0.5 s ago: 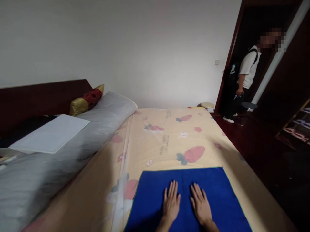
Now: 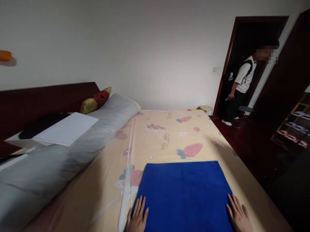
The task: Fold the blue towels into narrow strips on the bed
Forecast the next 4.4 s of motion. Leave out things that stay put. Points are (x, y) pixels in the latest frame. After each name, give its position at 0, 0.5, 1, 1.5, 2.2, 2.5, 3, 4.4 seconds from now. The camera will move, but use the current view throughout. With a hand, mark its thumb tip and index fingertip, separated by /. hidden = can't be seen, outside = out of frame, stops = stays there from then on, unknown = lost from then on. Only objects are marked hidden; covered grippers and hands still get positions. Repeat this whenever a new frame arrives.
left hand: (148, 208)/(145, 196) (184, 213)/(185, 201) (183, 214)/(185, 201) (169, 215)/(168, 202) (179, 221)/(183, 204) (179, 226)/(184, 205) (132, 228)/(131, 212) (168, 211)/(168, 197)
right hand: (226, 207)/(229, 194) (185, 215)/(183, 202) (186, 215)/(184, 202) (203, 212)/(204, 199) (188, 220)/(186, 205) (189, 222)/(186, 206) (237, 227)/(237, 210) (203, 207)/(203, 195)

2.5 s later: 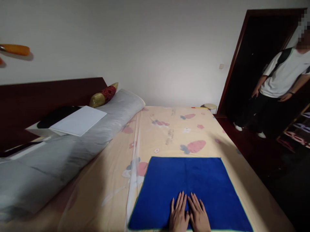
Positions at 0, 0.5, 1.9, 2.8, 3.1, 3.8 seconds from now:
left hand: (182, 214)/(186, 195) (139, 212)/(138, 198) (171, 200)/(171, 188) (158, 188)/(157, 178) (166, 182)/(167, 172) (163, 169)/(162, 162)
right hand: (190, 211)/(189, 197) (237, 219)/(238, 205) (204, 199)/(205, 188) (216, 190)/(219, 180) (203, 183)/(203, 175) (210, 173)/(212, 166)

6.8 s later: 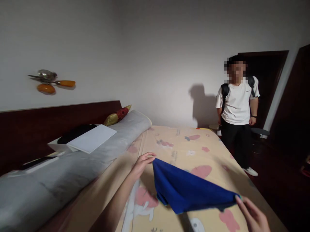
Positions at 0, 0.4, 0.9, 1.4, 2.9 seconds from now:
blue towel with green trim: (186, 188) (185, 203) (184, 190) (188, 216) (191, 229)
left hand: (156, 157)/(156, 156) (141, 169)/(142, 164) (139, 174)/(139, 171) (143, 180)/(143, 179) outside
right hand: (237, 198)/(234, 198) (233, 174)/(232, 167) (235, 183)/(234, 180) (234, 186)/(235, 189) outside

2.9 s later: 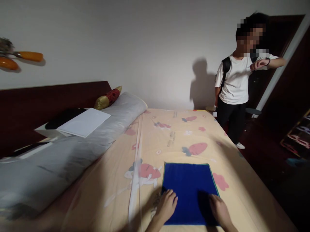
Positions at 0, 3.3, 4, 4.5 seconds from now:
left hand: (176, 200)/(178, 198) (171, 200)/(174, 188) (173, 172)/(172, 164) (178, 207)/(182, 196)
right hand: (209, 202)/(206, 200) (197, 200)/(197, 188) (199, 175)/(201, 167) (202, 205)/(203, 192)

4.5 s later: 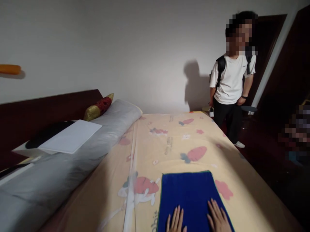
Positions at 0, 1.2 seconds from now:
left hand: (180, 225)/(184, 211) outside/(165, 227)
right hand: (207, 218)/(207, 203) outside/(223, 220)

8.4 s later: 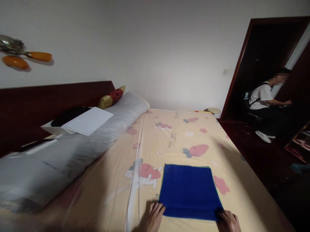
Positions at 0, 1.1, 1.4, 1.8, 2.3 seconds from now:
left hand: (156, 215)/(166, 208) (174, 218)/(181, 203) (176, 223)/(181, 208) (182, 218)/(183, 208) (182, 222)/(183, 216)
right hand: (221, 219)/(217, 216) (202, 219)/(201, 207) (207, 222)/(202, 209) (198, 220)/(196, 211) (197, 222)/(197, 215)

